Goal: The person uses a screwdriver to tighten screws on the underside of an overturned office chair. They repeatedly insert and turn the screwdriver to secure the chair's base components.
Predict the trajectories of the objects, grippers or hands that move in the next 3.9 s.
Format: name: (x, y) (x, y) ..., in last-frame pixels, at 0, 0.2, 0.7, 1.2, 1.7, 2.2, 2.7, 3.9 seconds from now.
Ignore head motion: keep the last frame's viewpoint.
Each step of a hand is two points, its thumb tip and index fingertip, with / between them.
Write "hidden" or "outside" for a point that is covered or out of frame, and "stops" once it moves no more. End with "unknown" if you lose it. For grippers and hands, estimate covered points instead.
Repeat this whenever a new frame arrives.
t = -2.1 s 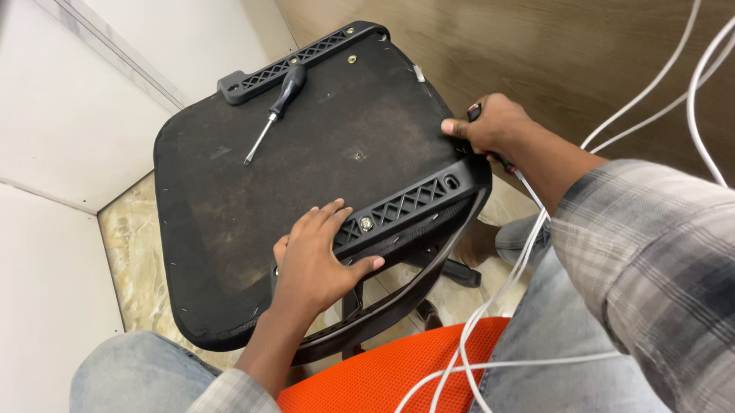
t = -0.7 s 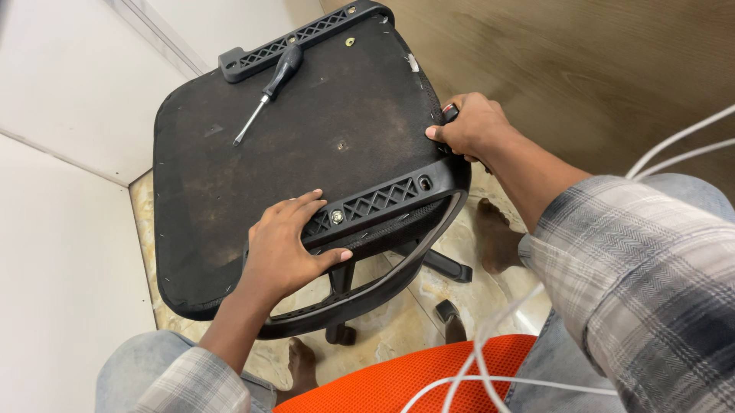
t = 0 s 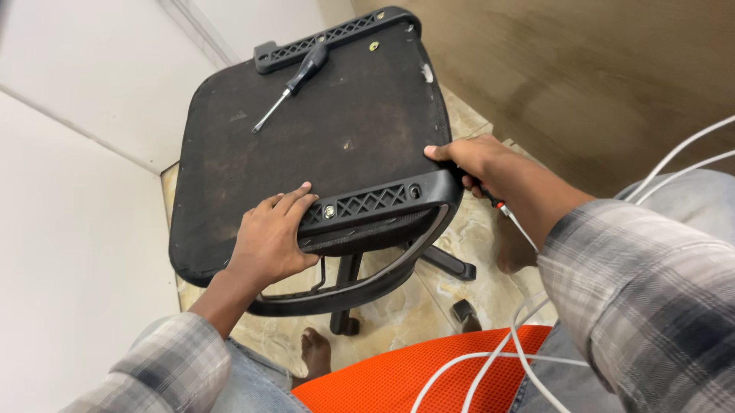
overturned black chair seat with armrests: (308, 155) (308, 158) (321, 154) (311, 154) (295, 159) (283, 161) (263, 168) (263, 168)
red and black screwdriver: (487, 195) (489, 196) (481, 178) (461, 167) (439, 136) (371, 81) (300, 56) (307, 150)
left hand: (313, 260)/(312, 196) (314, 262)/(315, 196) (327, 261)/(322, 196) (349, 256)/(321, 190) (336, 214)/(320, 187) (320, 206)/(322, 192) (322, 205)/(323, 190) (347, 211)/(336, 196)
right hand: (426, 152)/(445, 172) (427, 153)/(448, 174) (430, 148)/(454, 161) (417, 105)/(432, 111) (427, 63)/(435, 39) (338, 25)/(346, 6) outside (307, 161)/(268, 107)

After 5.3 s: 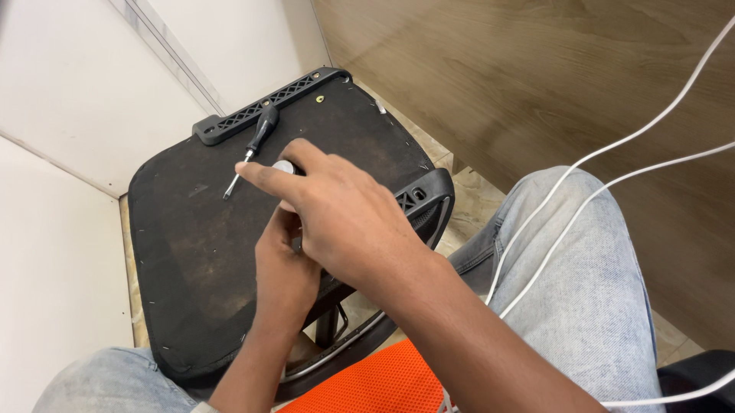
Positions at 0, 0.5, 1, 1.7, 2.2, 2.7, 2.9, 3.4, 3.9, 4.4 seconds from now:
red and black screwdriver: (292, 209) (297, 212) (300, 207) (277, 223) (322, 190) (308, 202) (307, 215) (303, 210) (300, 213) (310, 209)
left hand: (329, 227)/(319, 207) (327, 236)/(312, 209) (292, 205)/(307, 201) (293, 287)/(273, 251) (280, 281)/(287, 266) (279, 286)/(297, 276) (268, 272)/(278, 248) (277, 279)/(301, 271) (263, 286)/(279, 277) (251, 285)/(262, 280)
right hand: (306, 216)/(242, 166) (302, 210)/(272, 171) (299, 216)/(252, 138) (288, 232)/(229, 189) (299, 202)/(267, 121) (284, 213)/(275, 172) (299, 256)/(296, 212) (325, 262)/(303, 244) (311, 259)/(298, 245) (313, 259)/(292, 231)

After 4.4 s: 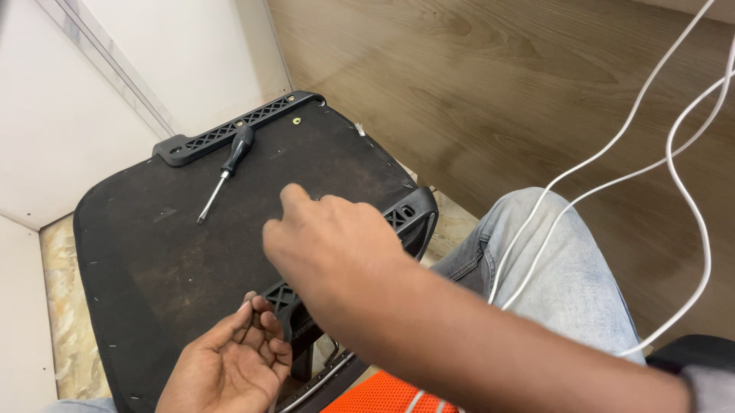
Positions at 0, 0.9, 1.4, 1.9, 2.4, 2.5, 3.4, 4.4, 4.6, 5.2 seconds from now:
red and black screwdriver: (316, 227) (335, 222) (336, 220) (329, 218) (328, 215) (332, 215) (342, 221) (353, 216) (349, 220) (350, 207)
left hand: (244, 305)/(255, 299) (231, 302)/(241, 294) (229, 299)/(238, 291) (227, 300)/(238, 292) (226, 299)/(235, 292) (228, 297)/(235, 292) (226, 299)/(235, 292) (238, 291)/(244, 287) (238, 294)/(244, 289) (237, 297)/(244, 291)
right hand: (319, 276)/(298, 249) (347, 264)/(339, 247) (319, 247)/(338, 244) (352, 254)/(324, 234) (329, 231)/(341, 219) (330, 233)/(327, 217) (383, 257)/(365, 246) (359, 232)/(355, 216) (354, 251)/(340, 231) (339, 232)/(345, 225)

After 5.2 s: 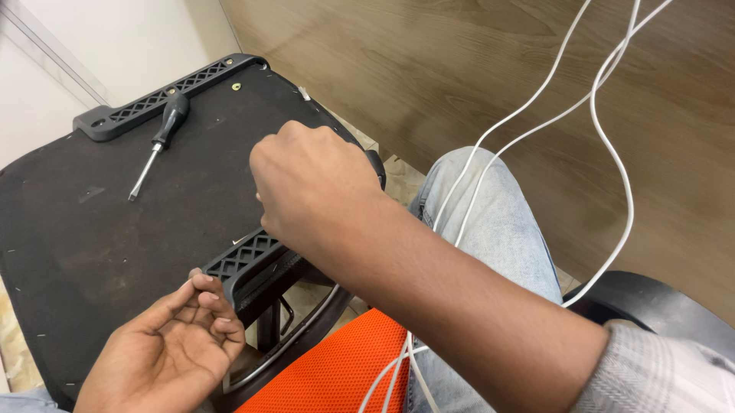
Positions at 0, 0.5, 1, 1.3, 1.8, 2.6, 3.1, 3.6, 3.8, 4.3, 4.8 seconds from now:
red and black screwdriver: (291, 178) (275, 170) (284, 176) (268, 185) (299, 180) (289, 181) (280, 178) (270, 176) (276, 182) (285, 193) (265, 202)
left hand: (186, 285)/(194, 278) (179, 285)/(187, 276) (179, 283)/(188, 276) (181, 281)/(189, 274) (175, 285)/(183, 277) (170, 283)/(181, 276) (170, 283)/(181, 277) (158, 288)/(172, 278) (161, 285)/(173, 277) (169, 277)/(178, 267) (249, 252)/(248, 244)
right hand: (281, 204)/(288, 197) (272, 184)/(269, 185) (245, 175)/(269, 173) (276, 200)/(267, 199) (277, 190)/(294, 182) (269, 161)/(287, 162) (286, 170)/(283, 172) (260, 171)/(252, 165) (265, 163)/(266, 157) (258, 158)/(291, 156) (290, 182)/(285, 163)

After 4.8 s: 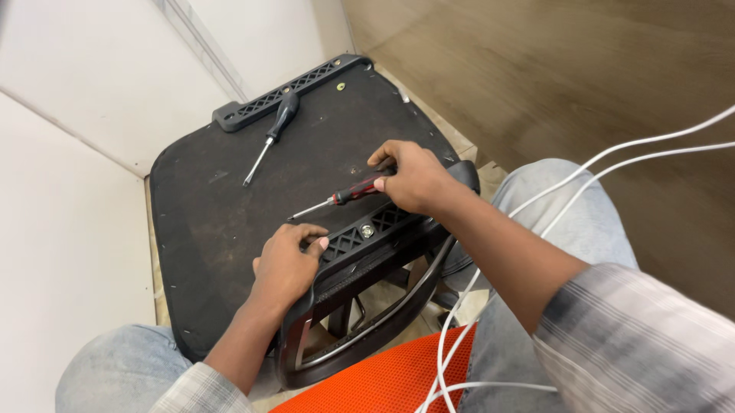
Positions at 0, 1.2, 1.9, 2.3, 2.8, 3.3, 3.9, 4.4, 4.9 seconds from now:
red and black screwdriver: (345, 196) (318, 215) stops
metal screw: hidden (372, 233) (473, 191) (457, 191) (439, 193) hidden hidden hidden hidden
left hand: (324, 243)/(324, 235) (367, 226)/(372, 231) (429, 233)/(411, 195) (429, 231)/(411, 196) (424, 232)/(408, 194) (417, 231)/(401, 195) stops
right hand: (372, 181)/(370, 161) (372, 235)/(371, 225) (475, 188)/(472, 184) (454, 197)/(449, 188) (440, 198)/(440, 189) (434, 203)/(425, 187) (447, 205)/(436, 187) (433, 206)/(437, 187) (442, 200)/(434, 188)

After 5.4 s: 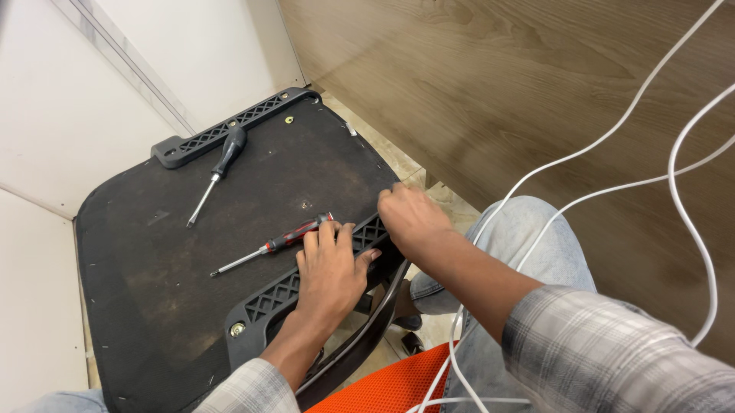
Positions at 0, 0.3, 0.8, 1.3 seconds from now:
right hand: (396, 224)/(392, 208) (396, 231)/(387, 214) (400, 228)/(384, 215) (388, 268)/(415, 180)

